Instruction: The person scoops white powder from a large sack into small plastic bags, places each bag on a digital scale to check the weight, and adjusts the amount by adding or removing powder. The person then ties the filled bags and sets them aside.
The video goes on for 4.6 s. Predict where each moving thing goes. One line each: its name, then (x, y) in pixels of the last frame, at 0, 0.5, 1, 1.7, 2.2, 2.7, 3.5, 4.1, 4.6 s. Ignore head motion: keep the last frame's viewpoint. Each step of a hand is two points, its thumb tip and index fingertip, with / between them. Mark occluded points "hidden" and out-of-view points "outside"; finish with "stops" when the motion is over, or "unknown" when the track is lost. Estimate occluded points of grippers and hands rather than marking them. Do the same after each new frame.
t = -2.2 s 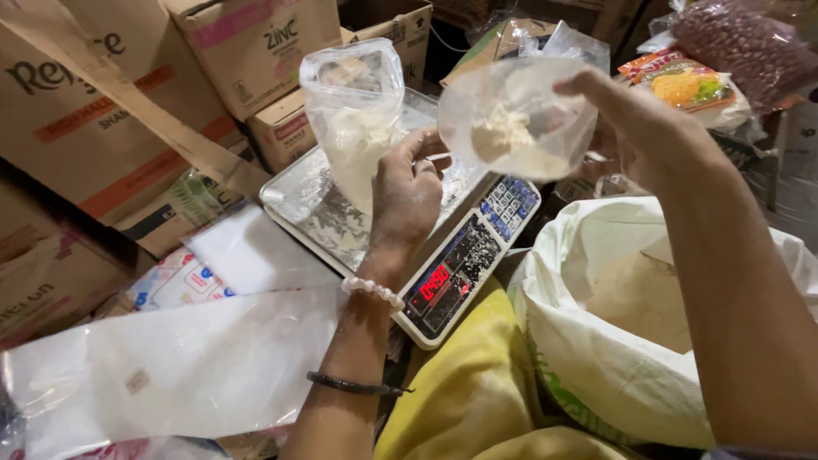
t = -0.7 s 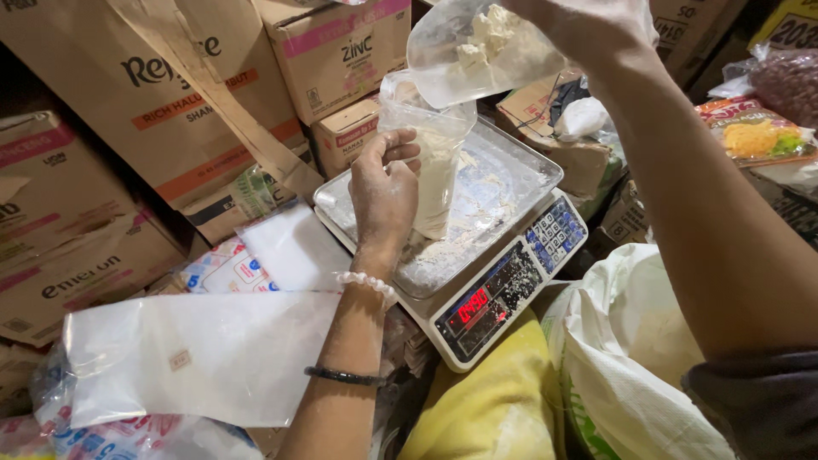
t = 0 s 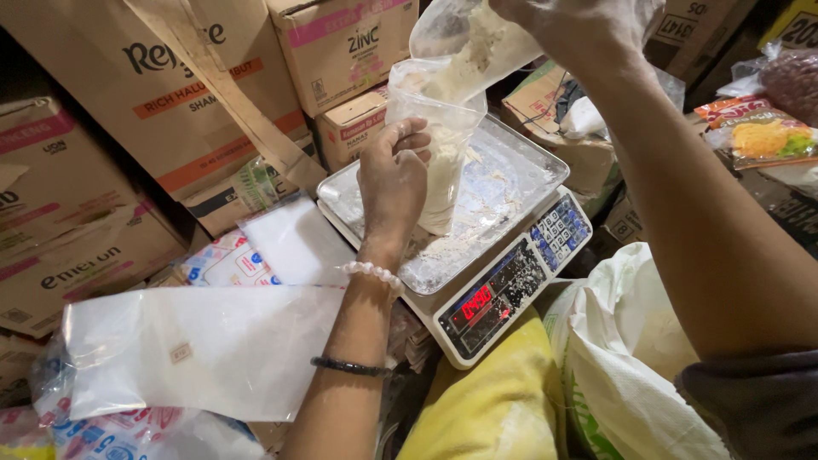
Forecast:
clear plastic scoop: (478, 46) (467, 48) (491, 45) (501, 35) (488, 59) (475, 83) (511, 64) (516, 54) (546, 61)
left hand: (402, 155)/(421, 124) (406, 154)/(422, 122) (405, 156)/(421, 125) (397, 154)/(415, 127) (401, 152)/(377, 115) (432, 155)/(415, 122) (405, 160)/(385, 114) (394, 161)/(374, 118) (403, 168)/(383, 116)

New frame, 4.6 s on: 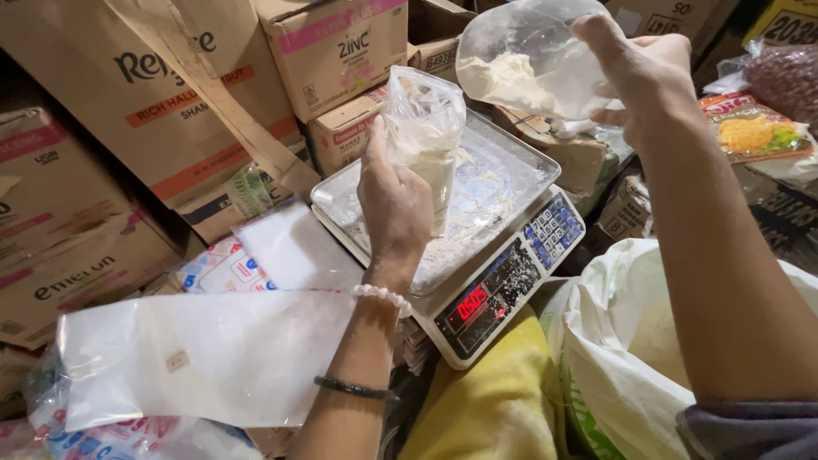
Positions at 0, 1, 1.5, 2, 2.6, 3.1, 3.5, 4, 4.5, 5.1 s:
clear plastic scoop: (530, 60) (529, 76) (476, 86) (463, 93) (491, 85) (496, 85) (524, 83) (570, 106) (601, 144) (698, 196)
left hand: (395, 168)/(374, 118) (409, 166)/(380, 120) (408, 160)/(386, 125) (411, 159)/(407, 132) (398, 163)/(384, 124) (397, 164)/(384, 124) (413, 161)/(378, 109) (461, 181)/(430, 118) (516, 191)/(502, 133) (616, 222)/(627, 180)
right hand: (579, 30)/(602, 62) (569, 50)/(582, 73) (479, 70)/(535, 62) (468, 72)/(514, 82) (527, 56)/(543, 88) (534, 57)/(552, 91) (569, 55)/(582, 93) (623, 79)/(623, 109) (658, 119)/(642, 152) (763, 179)/(740, 215)

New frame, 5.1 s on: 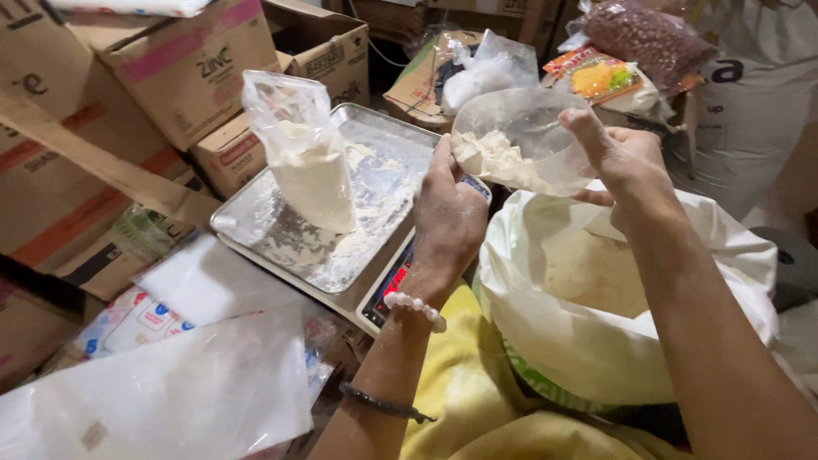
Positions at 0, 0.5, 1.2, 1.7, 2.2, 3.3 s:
clear plastic scoop: (524, 141) (582, 179) (618, 239) (610, 262) (590, 260) hidden
left hand: (464, 180)/(466, 140) (516, 205)/(527, 172) (555, 246)/(551, 220) (560, 254)/(554, 232) (549, 226)/(547, 207) (381, 169)/(383, 138)
right hand: (568, 114)/(569, 149) (622, 158)/(621, 186) (648, 224)/(663, 231) (627, 253)/(671, 229) (573, 216)/(587, 199) (389, 157)/(395, 134)

